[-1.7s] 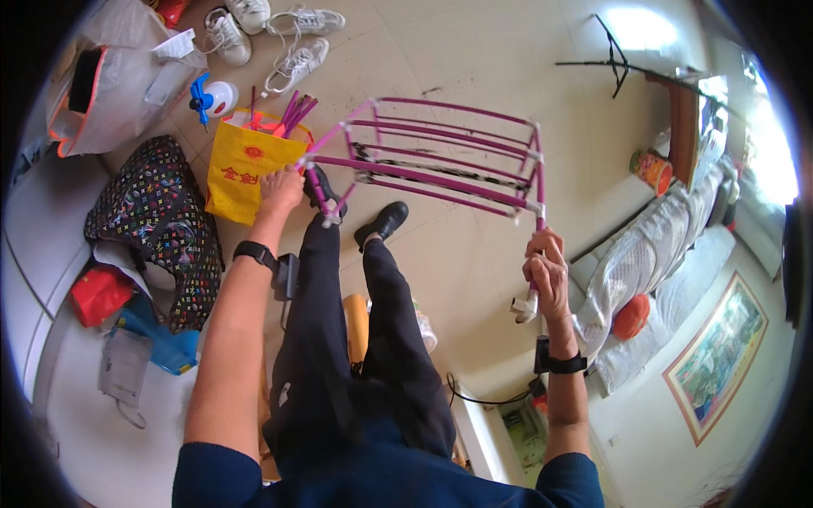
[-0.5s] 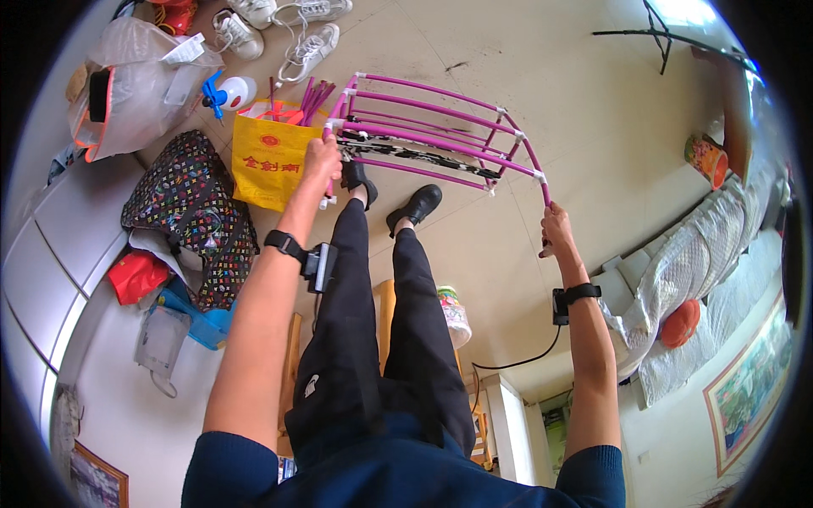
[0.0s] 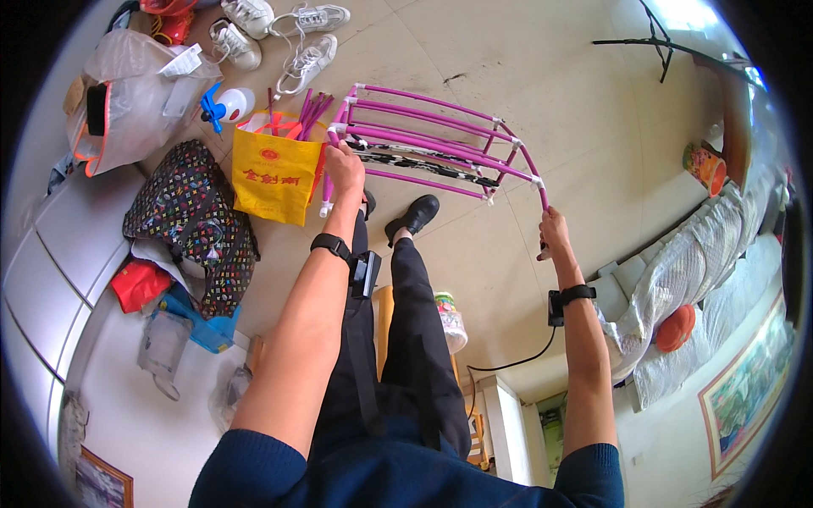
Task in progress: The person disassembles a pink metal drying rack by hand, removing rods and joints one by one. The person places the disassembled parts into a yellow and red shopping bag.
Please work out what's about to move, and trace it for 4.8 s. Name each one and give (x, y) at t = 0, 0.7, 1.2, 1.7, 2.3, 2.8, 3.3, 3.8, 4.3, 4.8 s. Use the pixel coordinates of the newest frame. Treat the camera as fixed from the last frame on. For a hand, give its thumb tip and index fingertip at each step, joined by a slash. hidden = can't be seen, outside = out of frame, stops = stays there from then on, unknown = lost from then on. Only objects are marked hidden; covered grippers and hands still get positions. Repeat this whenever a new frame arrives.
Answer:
pink metal drying rack: (426, 144) (437, 141) (439, 143) (429, 140) (433, 145) (463, 169) (532, 180) (527, 167) (493, 166) (487, 160)
short pink rod: hidden (342, 120) (380, 108) (379, 110) (380, 111) (365, 113) (389, 189) (357, 205) (306, 192) (292, 208)
long pink rod: (434, 145) (443, 135) (456, 142) (446, 144) (453, 148) (478, 169) (518, 179) (538, 151) (523, 156) (523, 173)
short pink rod: (544, 201) (537, 191) (519, 201) (494, 201) (498, 204) (530, 254) (572, 278) (584, 268) (564, 264) (546, 273)
short pink rod with white joint: (528, 160) (530, 154) (525, 157) (513, 153) (525, 160) (570, 203) (629, 218) (639, 223) (599, 230) (566, 243)
white plastic joint: (544, 255) (527, 245) hidden hidden (464, 239) (487, 292) (525, 309) (526, 301) (517, 292) (511, 303)
left hand: (341, 139)/(339, 150) (353, 129)/(342, 120) (370, 112)/(366, 102) (368, 113)/(367, 104) (366, 112)/(368, 103) (367, 117)/(373, 97) (400, 193)/(398, 189) (368, 207)/(368, 205) (317, 197)/(316, 194) (302, 213)/(302, 212)
right hand: (544, 211)/(540, 211) (538, 200)/(534, 201) (514, 212)/(517, 209) (485, 210)/(494, 206) (489, 211)/(478, 219) (519, 261)/(510, 270) (559, 285)/(549, 291) (571, 274)/(557, 285) (556, 267)/(542, 274) (539, 276)/(527, 286)

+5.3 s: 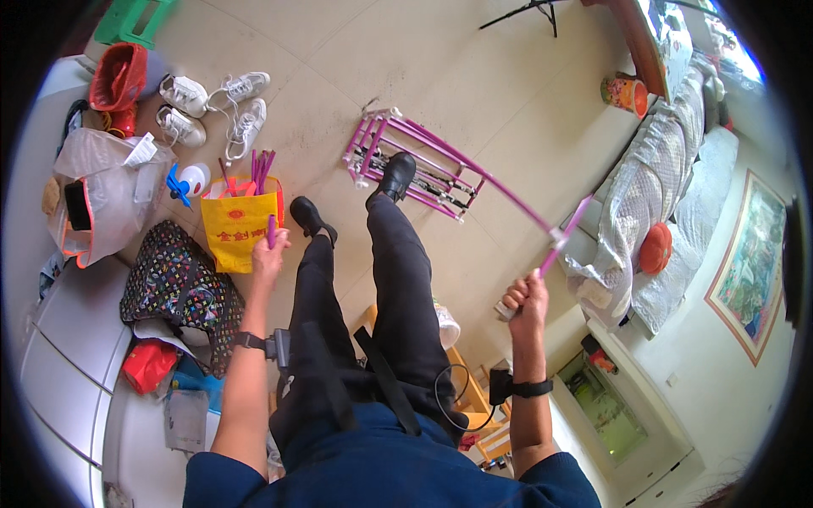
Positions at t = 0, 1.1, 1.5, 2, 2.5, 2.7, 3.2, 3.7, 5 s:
long pink rod: (483, 174) (301, 123) (362, 190) (357, 165) (398, 186) (402, 208) (396, 198) (311, 148) (262, 154)
short pink rod: (546, 264) (453, 136) (370, 219) (367, 200) (414, 209) (412, 230) (414, 233) (419, 174) (285, 172)
short pink rod with white joint: (575, 217) (475, 53) (288, 201) (296, 201) (355, 212) (358, 231) (355, 233) (312, 205) (257, 195)
white plastic joint: (504, 310) (413, 225) hidden hidden hidden hidden hidden (433, 239) hidden
left hand: (282, 232)/(285, 233) (284, 240)/(278, 242) (237, 202)/(245, 179) (270, 209)/(253, 201) (335, 220)/(313, 218) (338, 236)/(318, 233) (332, 249)/(316, 245) (311, 223)/(310, 234) (261, 183)/(275, 183)
right hand: (537, 271)/(530, 284) (444, 155)/(432, 176) (382, 230)/(403, 234) (374, 211)/(400, 204) (414, 215)/(433, 208) (416, 237)/(436, 233) (413, 237)/(432, 237) (408, 192)/(414, 201) (285, 196)/(285, 193)

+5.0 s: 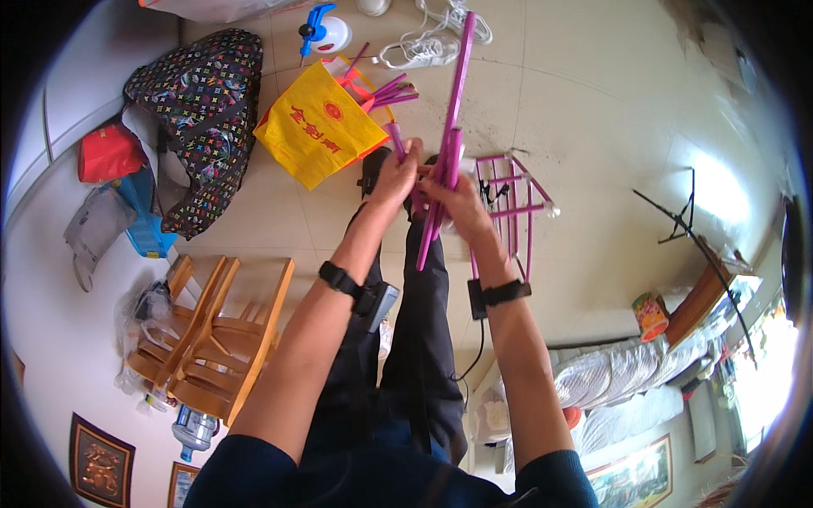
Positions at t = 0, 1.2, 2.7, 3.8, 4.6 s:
yellow and red shopping bag: (320, 123) (316, 101) (347, 118) stops
short pink rod: hidden hidden (513, 209) (498, 200) (494, 214)
white plastic joint: hidden hidden (464, 221) (445, 222) (432, 217)
left hand: (419, 141)/(423, 151) (283, 173)/(274, 149) (315, 225)/(321, 222) (446, 243)/(445, 215) (447, 212)/(440, 223)
right hand: (428, 181)/(429, 177) (321, 143)/(316, 134) (501, 202)/(488, 208) (490, 195)/(480, 196) (520, 199)/(493, 218)

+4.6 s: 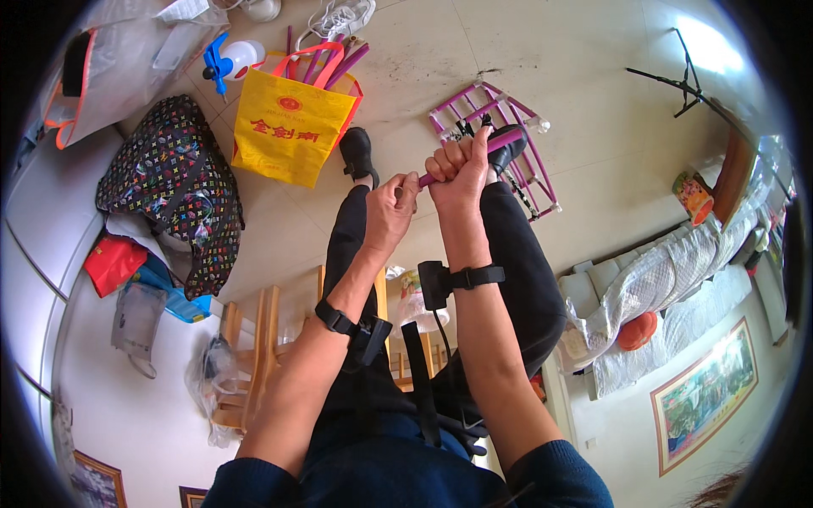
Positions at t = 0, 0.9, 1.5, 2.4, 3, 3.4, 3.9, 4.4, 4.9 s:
short pink rod: (470, 156) (449, 145) (506, 91) (454, 74) hidden hidden hidden hidden hidden
white plastic joint: (404, 188) (402, 184) (358, 234) (454, 59) hidden hidden hidden hidden hidden
short pink rod with white joint: hidden hidden hidden (530, 117) (530, 117) (521, 112) (517, 112) (513, 115) (507, 123)
left hand: (417, 176)/(417, 188) (404, 185)/(384, 170) (354, 201)/(366, 224) (336, 105)/(330, 97) (290, 161)/(280, 140) (303, 160)/(304, 147) (369, 222)/(361, 207) (388, 240)/(389, 229) (383, 239)/(383, 229)
right hand: (490, 127)/(470, 161) (465, 111)/(453, 144) (522, 65)/(504, 92) (436, 63)/(450, 53) (436, 92)/(444, 77) (524, 120)/(528, 132) (524, 131)/(524, 137) (511, 131)/(522, 134) (500, 136)/(510, 142)

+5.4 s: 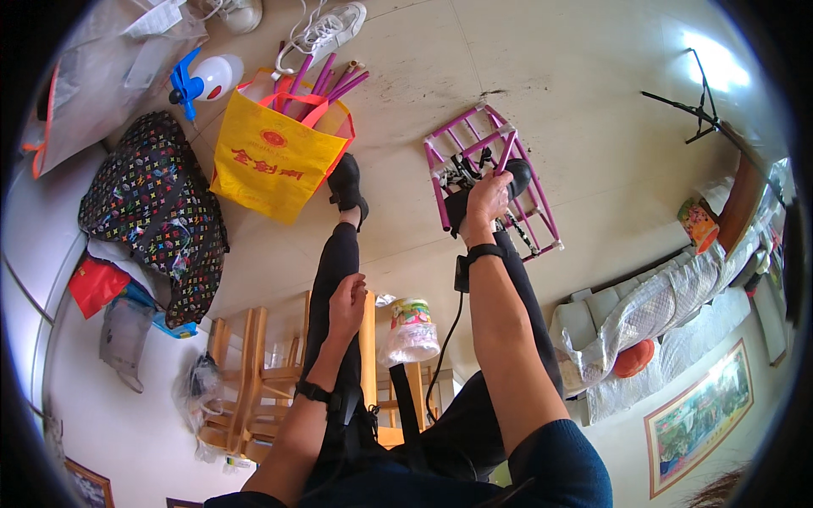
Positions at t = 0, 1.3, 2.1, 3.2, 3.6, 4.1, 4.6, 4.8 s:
short pink rod with white joint: (506, 154) (404, 268) (364, 266) (345, 222) (332, 321) (344, 411) (341, 397) (336, 391)
short pink rod: hidden (444, 172) (433, 196) (374, 236) (334, 306) (356, 402) (354, 391) (352, 386)
left hand: (361, 286)/(362, 277) (399, 281)/(385, 284) (367, 280)/(360, 283) (351, 233)/(360, 227) (314, 318)/(318, 261) (328, 417)/(319, 374) (320, 391)/(312, 367) (320, 387)/(310, 363)
right hand: (493, 169)/(501, 179) (442, 195)/(443, 188) (424, 207)/(430, 214) (361, 239)/(353, 253) (336, 341)/(337, 345) (347, 426)/(358, 439) (347, 412)/(351, 418) (346, 412)/(350, 415)

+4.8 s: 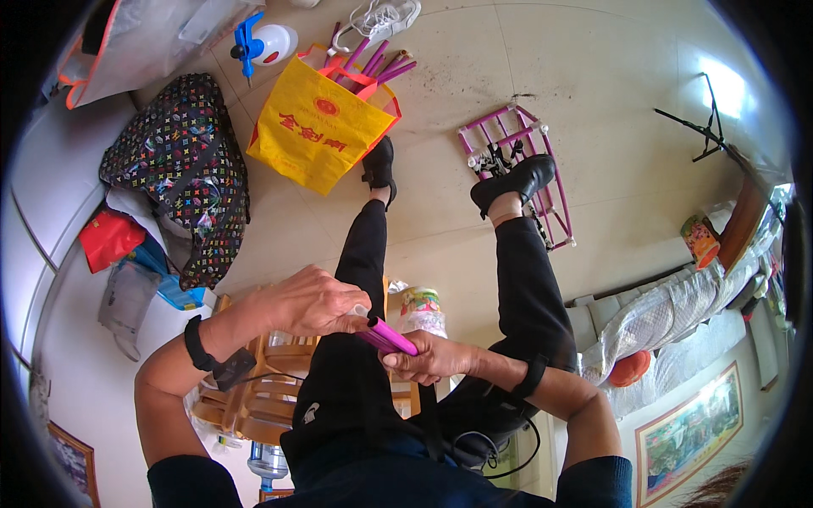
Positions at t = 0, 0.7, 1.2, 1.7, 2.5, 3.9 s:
short pink rod with white joint: (377, 342) (377, 317) (390, 317) (382, 399) (368, 371) (364, 311)
short pink rod: (395, 337) (385, 336) (391, 328) (402, 406) (377, 391) (368, 326)
left hand: (368, 331)/(357, 309) (374, 292)/(354, 304) (390, 310)/(382, 282) (363, 412)/(356, 395) (348, 379)/(329, 374) (343, 314)/(332, 311)
right hand: (388, 363)/(389, 368) (399, 337)/(398, 319) (399, 343)/(404, 331) (415, 424)/(409, 418) (397, 371)/(401, 357) (399, 315)/(404, 305)

